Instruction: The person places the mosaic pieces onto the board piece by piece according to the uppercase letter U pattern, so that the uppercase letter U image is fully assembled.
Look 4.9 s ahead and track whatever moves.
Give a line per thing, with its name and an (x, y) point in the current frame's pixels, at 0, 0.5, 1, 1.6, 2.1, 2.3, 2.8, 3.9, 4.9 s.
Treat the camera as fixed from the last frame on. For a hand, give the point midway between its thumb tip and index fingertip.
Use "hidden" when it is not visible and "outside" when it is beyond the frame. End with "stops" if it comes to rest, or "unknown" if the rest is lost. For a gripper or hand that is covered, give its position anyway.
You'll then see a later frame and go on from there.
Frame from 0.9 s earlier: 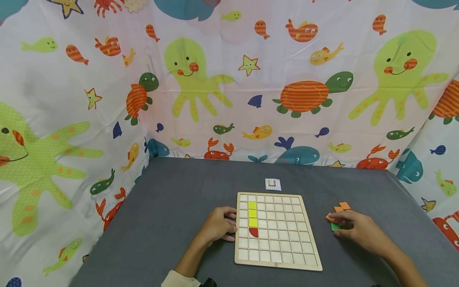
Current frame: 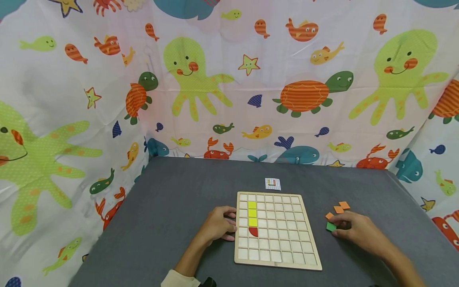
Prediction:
green square tile: (331, 227) (311, 223) (291, 218) (275, 222) (266, 230) (265, 231) stops
right hand: (329, 226) (309, 222) (291, 217) (275, 220) (267, 229) (265, 230) (265, 230) (270, 225) (319, 213)

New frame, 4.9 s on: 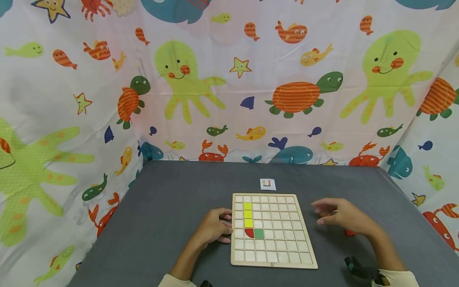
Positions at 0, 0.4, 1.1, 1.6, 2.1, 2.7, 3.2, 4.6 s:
green square tile: (355, 228) (355, 228) (356, 228) (355, 227) (355, 224) (338, 216) (317, 213) (273, 232)
right hand: (314, 211) (335, 215) (354, 221) (354, 223) (354, 222) (338, 215) (315, 213) (273, 230)

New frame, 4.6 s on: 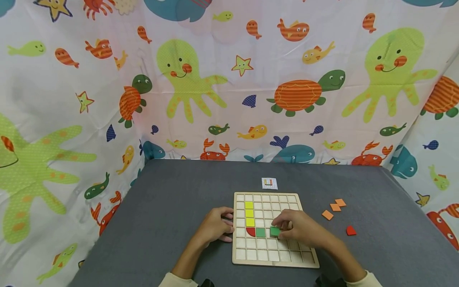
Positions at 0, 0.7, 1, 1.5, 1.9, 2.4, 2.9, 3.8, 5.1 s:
right hand: (275, 229) (271, 231) (270, 230) (271, 228) (276, 223) (295, 219) (318, 222) (345, 226) (348, 228)

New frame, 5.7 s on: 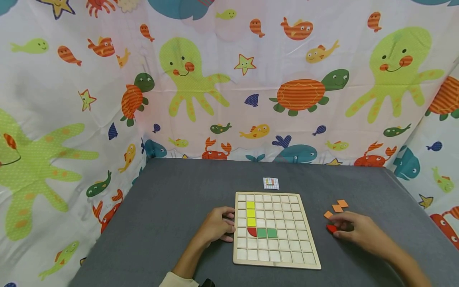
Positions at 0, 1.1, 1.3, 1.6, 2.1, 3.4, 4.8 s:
red quarter-circle tile: (331, 228) (293, 227) (290, 229) (285, 232) (283, 233) stops
right hand: (330, 226) (292, 225) (288, 226) (284, 228) (282, 229) (285, 225) (320, 217)

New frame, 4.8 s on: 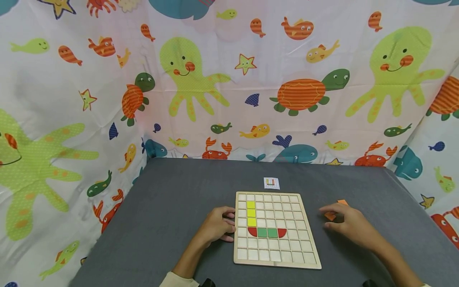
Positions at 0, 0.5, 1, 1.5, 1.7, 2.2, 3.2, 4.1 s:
orange square tile: (330, 216) (329, 217) (328, 220) (327, 221) (325, 219) (313, 218) (287, 220) (281, 223)
right hand: (320, 217) (325, 219) (327, 219) (327, 219) (324, 219) (312, 217) (287, 218) (281, 219)

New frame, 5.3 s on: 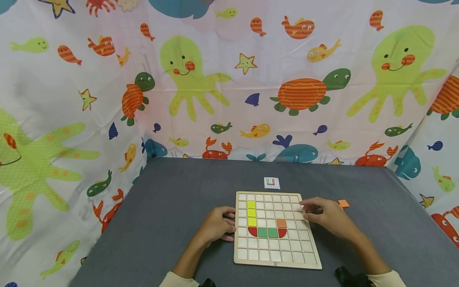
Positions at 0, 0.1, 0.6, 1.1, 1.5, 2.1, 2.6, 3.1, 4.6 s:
orange square tile: (338, 207) (338, 207) (338, 207) (338, 208) (338, 210) (337, 211) (332, 209) (318, 207) (284, 213)
right hand: (301, 208) (304, 208) (322, 204) (335, 206) (336, 206) (337, 207) (331, 207) (317, 205) (283, 211)

